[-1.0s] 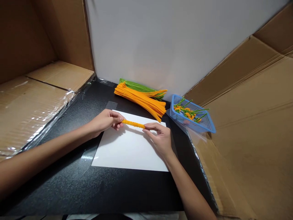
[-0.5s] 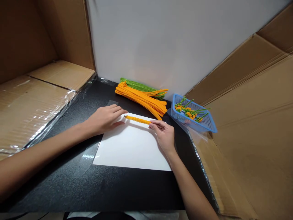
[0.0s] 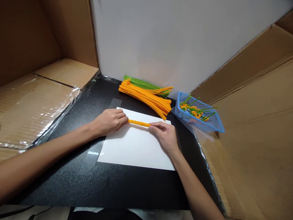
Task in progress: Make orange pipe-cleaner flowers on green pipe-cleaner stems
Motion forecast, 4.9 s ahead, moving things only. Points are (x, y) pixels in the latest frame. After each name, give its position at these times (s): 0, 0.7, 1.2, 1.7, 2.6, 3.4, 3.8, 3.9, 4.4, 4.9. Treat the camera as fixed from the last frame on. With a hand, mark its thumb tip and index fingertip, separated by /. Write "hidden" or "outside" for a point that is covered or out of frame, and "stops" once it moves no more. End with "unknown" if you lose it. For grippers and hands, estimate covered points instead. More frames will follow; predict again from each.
coiled orange pipe cleaner: (139, 123) (137, 132) (135, 135) (135, 135) (135, 134) (138, 130) hidden hidden hidden hidden
thin wooden stick: (147, 125) (144, 133) (141, 136) (141, 136) (141, 136) (143, 131) (139, 135) (139, 134) (142, 129) (176, 113)
left hand: (127, 120)/(125, 121) (131, 129)/(129, 134) (132, 133)/(129, 138) (132, 133)/(129, 137) (132, 134)/(130, 137) (132, 128)/(130, 129) (135, 133)/(141, 125) (134, 133)/(137, 130) (132, 123)/(128, 124) (117, 103)/(114, 106)
right hand: (149, 126)/(149, 124) (143, 134)/(143, 132) (138, 137)/(138, 135) (136, 136)/(136, 135) (137, 135)/(136, 135) (143, 132)/(142, 128) (143, 132)/(140, 137) (142, 132)/(140, 140) (147, 128)/(150, 138) (183, 120)/(183, 130)

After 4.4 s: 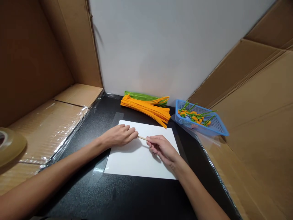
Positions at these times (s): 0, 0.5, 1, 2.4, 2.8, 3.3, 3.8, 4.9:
thin wooden stick: (142, 138) (167, 121) (174, 136) (178, 139) stops
left hand: (134, 134)/(130, 135) (119, 117)/(117, 119) (129, 130)/(128, 118) (123, 127)/(123, 121) (122, 124)/(121, 123) (123, 127)/(123, 126) (125, 128)/(125, 129) (125, 126)/(126, 124)
right hand: (147, 137)/(151, 147) (179, 127)/(181, 136) (183, 139)/(185, 145) (133, 126)/(133, 124) (137, 127)/(136, 127) (136, 127)/(134, 127) (131, 128)/(130, 129) (137, 97)/(135, 97)

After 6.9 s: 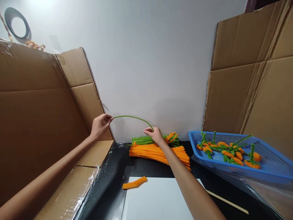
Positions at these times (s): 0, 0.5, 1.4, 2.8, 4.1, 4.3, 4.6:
coiled orange pipe cleaner: (135, 184) (135, 184) (129, 133) (124, 139) (152, 198) stops
green pipe cleaner: (133, 117) (158, 106) (181, 98) (186, 126) (252, 213) (235, 197) (203, 192)
left hand: (115, 119)/(113, 120) (134, 128)/(133, 131) (129, 127)/(128, 128) (133, 138)/(133, 134) (153, 201)/(156, 197) (153, 202)/(155, 197) (154, 204)/(154, 197)
right hand: (143, 132)/(143, 132) (132, 128)/(131, 126) (137, 117)/(140, 119) (128, 132)/(133, 134) (157, 192)/(162, 195) (157, 192)/(161, 195) (156, 196)/(159, 199)

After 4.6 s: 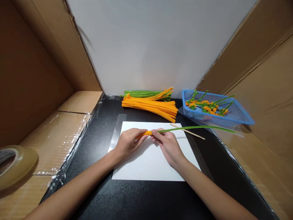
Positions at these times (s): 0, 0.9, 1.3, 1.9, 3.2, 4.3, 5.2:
green pipe cleaner: (193, 127) (194, 115) (191, 126) (192, 128) (184, 122) (176, 124) (177, 130)
left hand: (146, 136)/(147, 132) (146, 135)/(147, 132) (146, 135)/(148, 133) (147, 137)/(148, 130) (145, 133)/(145, 130) (145, 139)/(145, 141) (145, 138)/(145, 138)
right hand: (152, 131)/(151, 133) (154, 130)/(154, 130) (153, 130)/(153, 131) (155, 129)/(156, 130) (157, 127)/(157, 127) (150, 134)/(152, 130) (152, 132)/(154, 131)

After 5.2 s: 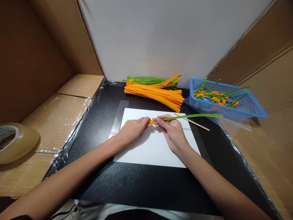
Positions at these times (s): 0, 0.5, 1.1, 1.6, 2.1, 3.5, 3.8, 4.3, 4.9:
coiled orange pipe cleaner: (151, 122) (147, 120) (149, 120) (150, 123) (153, 111) (170, 124) (169, 123) (154, 109) (141, 107)
green pipe cleaner: (184, 117) (185, 126) (177, 117) (171, 121) (177, 114) (212, 136) (208, 129) (178, 112) (159, 112)
left hand: (148, 125)/(147, 125) (142, 123)/(142, 125) (143, 124)/(143, 124) (143, 125)/(144, 125) (137, 110)/(137, 109) (152, 122)/(149, 117) (150, 120)/(146, 115) (135, 105)/(133, 103) (131, 98)/(131, 100)
right hand: (156, 118)/(158, 118) (153, 121)/(155, 121) (155, 118)/(156, 118) (152, 121)/(154, 123) (167, 111)/(167, 112) (151, 124)/(152, 122) (153, 122)/(153, 121) (167, 110)/(165, 109) (167, 108)/(162, 111)

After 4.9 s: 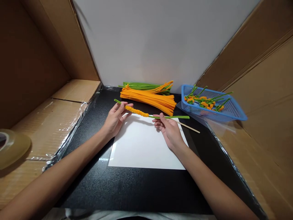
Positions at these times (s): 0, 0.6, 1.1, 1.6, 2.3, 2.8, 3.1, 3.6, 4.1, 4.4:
coiled orange pipe cleaner: (136, 111) (136, 139) (132, 140) (133, 142) (134, 142) (133, 145) (137, 128) (139, 126) (140, 129) (138, 122)
green pipe cleaner: (152, 116) (149, 140) (145, 142) (146, 143) (146, 142) (143, 149) (146, 142) (147, 138) (148, 140) (148, 134)
left hand: (126, 103)/(127, 105) (144, 118)/(145, 127) (138, 113)/(144, 128) (139, 116)/(146, 127) (140, 118)/(146, 133) (143, 120)/(147, 136) (148, 128)/(145, 124) (144, 125)/(142, 123) (144, 129)/(144, 128) (142, 122)/(141, 120)
right hand: (160, 113)/(156, 115) (151, 124)/(149, 115) (149, 129)/(142, 127) (149, 129)/(145, 127) (152, 130)/(145, 128) (145, 134)/(142, 137) (152, 126)/(147, 127) (155, 125)/(149, 126) (154, 124)/(149, 126) (151, 123)/(155, 117)

